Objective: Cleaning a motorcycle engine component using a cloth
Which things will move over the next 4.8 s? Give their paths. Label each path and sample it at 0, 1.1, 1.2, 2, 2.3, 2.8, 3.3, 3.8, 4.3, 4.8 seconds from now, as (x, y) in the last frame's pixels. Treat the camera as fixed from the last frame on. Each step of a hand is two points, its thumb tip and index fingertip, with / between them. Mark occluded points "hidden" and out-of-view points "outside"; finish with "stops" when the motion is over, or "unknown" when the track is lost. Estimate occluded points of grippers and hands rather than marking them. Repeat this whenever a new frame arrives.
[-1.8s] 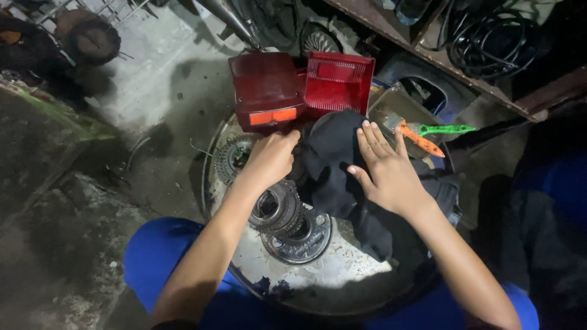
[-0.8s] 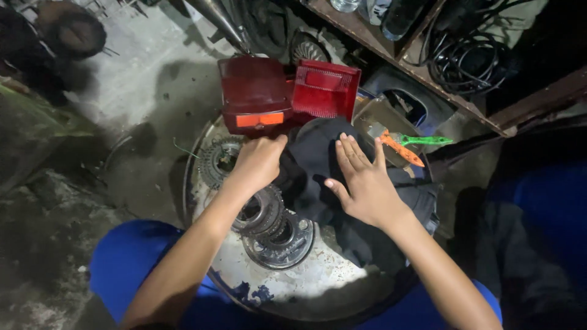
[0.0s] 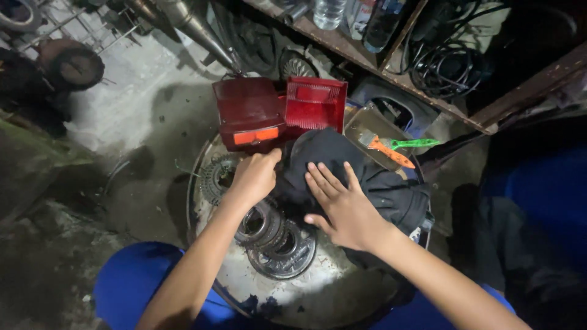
dark gray cloth: (351, 192) (360, 191) (360, 191) (359, 191) (358, 197) (362, 201) (356, 193) (356, 195) (352, 195) (357, 200)
right hand: (304, 221)/(307, 176) (301, 197)/(299, 158) (300, 200)/(298, 160) (299, 199)/(295, 161) (312, 174)/(307, 145) (334, 193)/(340, 157) (315, 228)/(315, 182) (294, 189)/(294, 150) (330, 179)/(331, 144) (323, 227)/(334, 178)

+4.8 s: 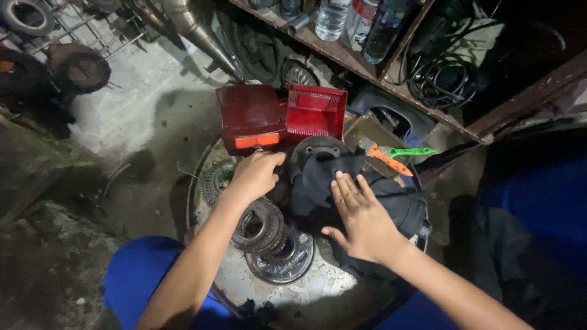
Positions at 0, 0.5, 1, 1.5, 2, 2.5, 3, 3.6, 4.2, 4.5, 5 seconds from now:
left hand: (275, 180)/(281, 166) (269, 175)/(286, 162) (270, 172)/(273, 172) (275, 177)/(278, 166) (274, 178)/(278, 166) (270, 171)/(279, 163) (273, 176)/(279, 166) (273, 176)/(280, 166) (270, 169)/(282, 162) (273, 173)/(281, 159) (274, 178)/(277, 165)
right hand: (321, 233)/(333, 185) (310, 232)/(309, 186) (299, 199)/(299, 160) (323, 186)/(324, 152) (330, 230)/(339, 184) (307, 229)/(305, 181) (308, 182)/(308, 150) (333, 227)/(338, 183) (302, 216)/(299, 172) (302, 189)/(303, 153) (339, 194)/(343, 160)

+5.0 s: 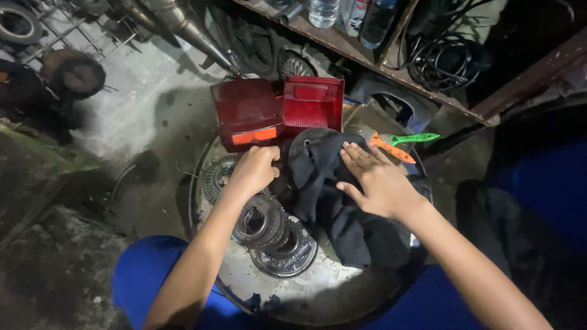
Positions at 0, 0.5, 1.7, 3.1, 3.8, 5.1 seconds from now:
right hand: (339, 187)/(343, 153) (319, 231)/(320, 181) (326, 221)/(335, 175) (298, 194)/(296, 150) (340, 211)/(344, 173) (309, 221)/(310, 178)

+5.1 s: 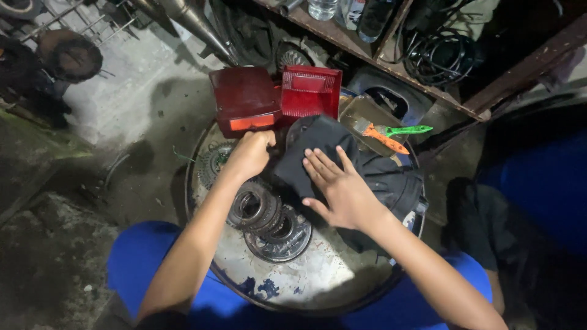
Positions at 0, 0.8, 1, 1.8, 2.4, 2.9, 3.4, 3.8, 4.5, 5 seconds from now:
dark gray cloth: (349, 180) (349, 183) (351, 180) (343, 178) (355, 184) (352, 180) (350, 176) (351, 175) (361, 183) (354, 175)
left hand: (262, 152)/(275, 146) (276, 160)/(276, 150) (281, 160)/(280, 150) (272, 156)/(277, 148) (274, 162)/(276, 149) (272, 158)/(275, 147) (272, 156)/(274, 144) (271, 157)/(275, 146) (273, 161)/(274, 147) (267, 155)/(273, 147)
right hand: (304, 204)/(305, 162) (310, 152)/(324, 123) (300, 147)/(315, 119) (295, 203)/(302, 158) (316, 179)/(335, 146) (293, 145)/(312, 118) (278, 172)/(293, 134) (291, 198)/(300, 154) (313, 179)/(331, 145) (281, 156)/(301, 124)

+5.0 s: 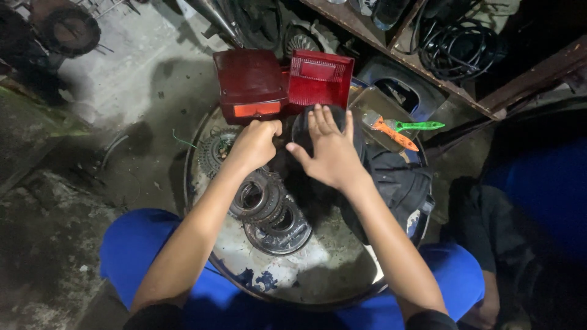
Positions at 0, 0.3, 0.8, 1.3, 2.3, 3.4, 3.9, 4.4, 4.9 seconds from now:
dark gray cloth: (362, 171) (361, 170) (365, 173) (369, 176) (366, 174) (368, 172) (375, 166) (378, 175) (365, 170)
left hand: (272, 144)/(278, 137) (274, 147)/(280, 137) stops
right hand: (287, 146)/(310, 114) (280, 169)/(301, 129) (311, 200)/(328, 158) (318, 154)/(339, 125) (301, 201)/(322, 160) (302, 171)/(316, 127) (307, 201)/(321, 152) (322, 179)/(342, 140) (304, 145)/(321, 113)

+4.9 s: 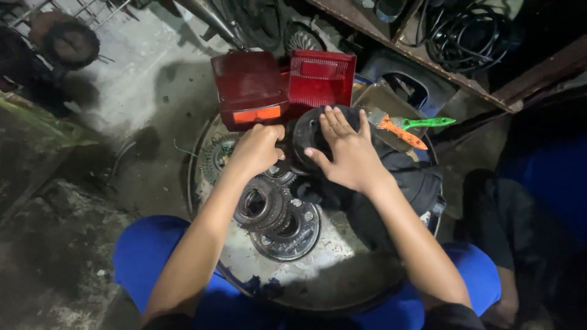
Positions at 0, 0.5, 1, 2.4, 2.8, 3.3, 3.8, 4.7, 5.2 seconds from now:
dark gray cloth: (369, 175) (363, 176) (365, 174) (359, 172) (368, 177) (375, 181) (369, 177) (367, 175) (380, 183)
right hand: (305, 152)/(321, 117) (282, 179)/(297, 140) (302, 199)/(312, 162) (295, 172)/(306, 134) (315, 202)/(325, 163) (324, 160)/(342, 130) (303, 147)/(322, 116) (295, 192)/(308, 148) (327, 194)/(347, 161)

